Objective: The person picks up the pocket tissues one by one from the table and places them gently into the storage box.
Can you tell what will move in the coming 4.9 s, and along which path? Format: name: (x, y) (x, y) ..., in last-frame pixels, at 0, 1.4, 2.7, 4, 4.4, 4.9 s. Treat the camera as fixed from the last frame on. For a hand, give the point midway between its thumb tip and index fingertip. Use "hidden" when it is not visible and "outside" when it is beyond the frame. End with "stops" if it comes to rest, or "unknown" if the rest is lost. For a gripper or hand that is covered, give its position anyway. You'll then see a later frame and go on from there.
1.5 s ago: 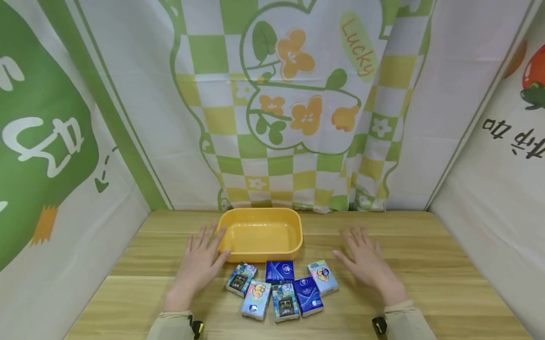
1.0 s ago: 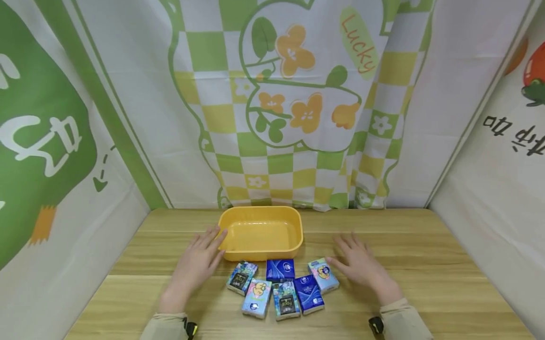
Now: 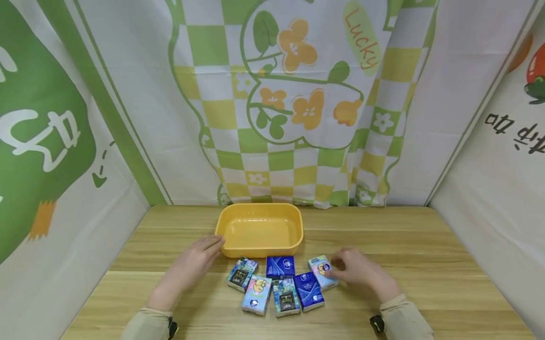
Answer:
light blue cartoon tissue pack: (323, 272) (323, 272) (325, 268) (324, 249) (317, 241) (300, 233)
right hand: (319, 267) (320, 270) (323, 270) (322, 243) (315, 234) (297, 225)

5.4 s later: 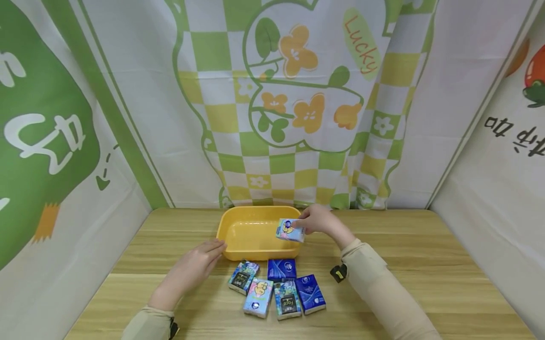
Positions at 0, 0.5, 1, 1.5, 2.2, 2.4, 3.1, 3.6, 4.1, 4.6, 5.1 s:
light blue cartoon tissue pack: (290, 230) (281, 224) (277, 224) (268, 224) (263, 227) (262, 227) (255, 225) (249, 226) (243, 227) stops
right hand: (286, 223) (278, 217) (274, 219) (265, 218) (264, 212) (264, 211) (258, 219) (254, 221) (246, 223) stops

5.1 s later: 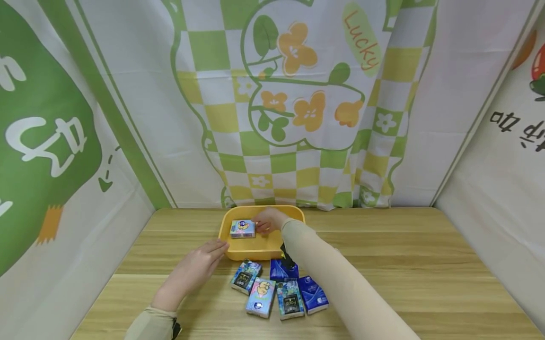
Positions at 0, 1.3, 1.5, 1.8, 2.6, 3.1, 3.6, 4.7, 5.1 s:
right hand: (247, 219) (253, 221) (256, 223) (260, 223) (277, 234) (289, 243) (297, 259) (302, 285) (302, 285)

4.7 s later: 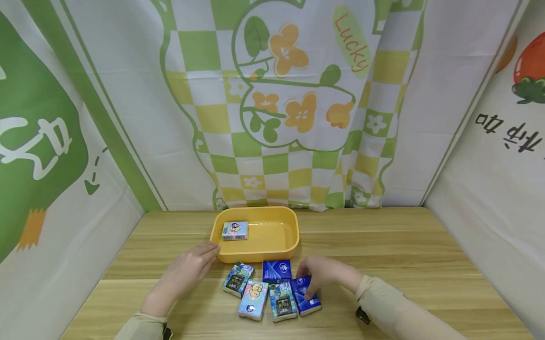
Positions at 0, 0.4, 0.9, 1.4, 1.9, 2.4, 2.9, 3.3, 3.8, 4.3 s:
dark blue tissue pack: (306, 295) (306, 295) (306, 295) (308, 296) (309, 296) (310, 294) (310, 293) (310, 290) (309, 286) (306, 275)
right hand: (294, 286) (294, 286) (293, 286) (294, 287) (296, 287) (299, 284) (300, 280) (299, 276) (300, 271) (299, 262)

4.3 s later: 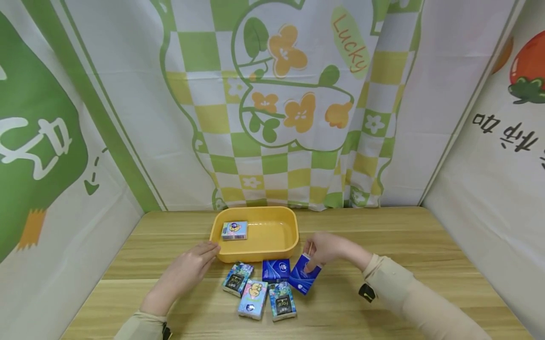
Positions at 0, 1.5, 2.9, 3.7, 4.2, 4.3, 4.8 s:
dark blue tissue pack: (305, 274) (285, 245) (274, 232) (270, 228) stops
right hand: (298, 262) (282, 236) (272, 224) (267, 221) stops

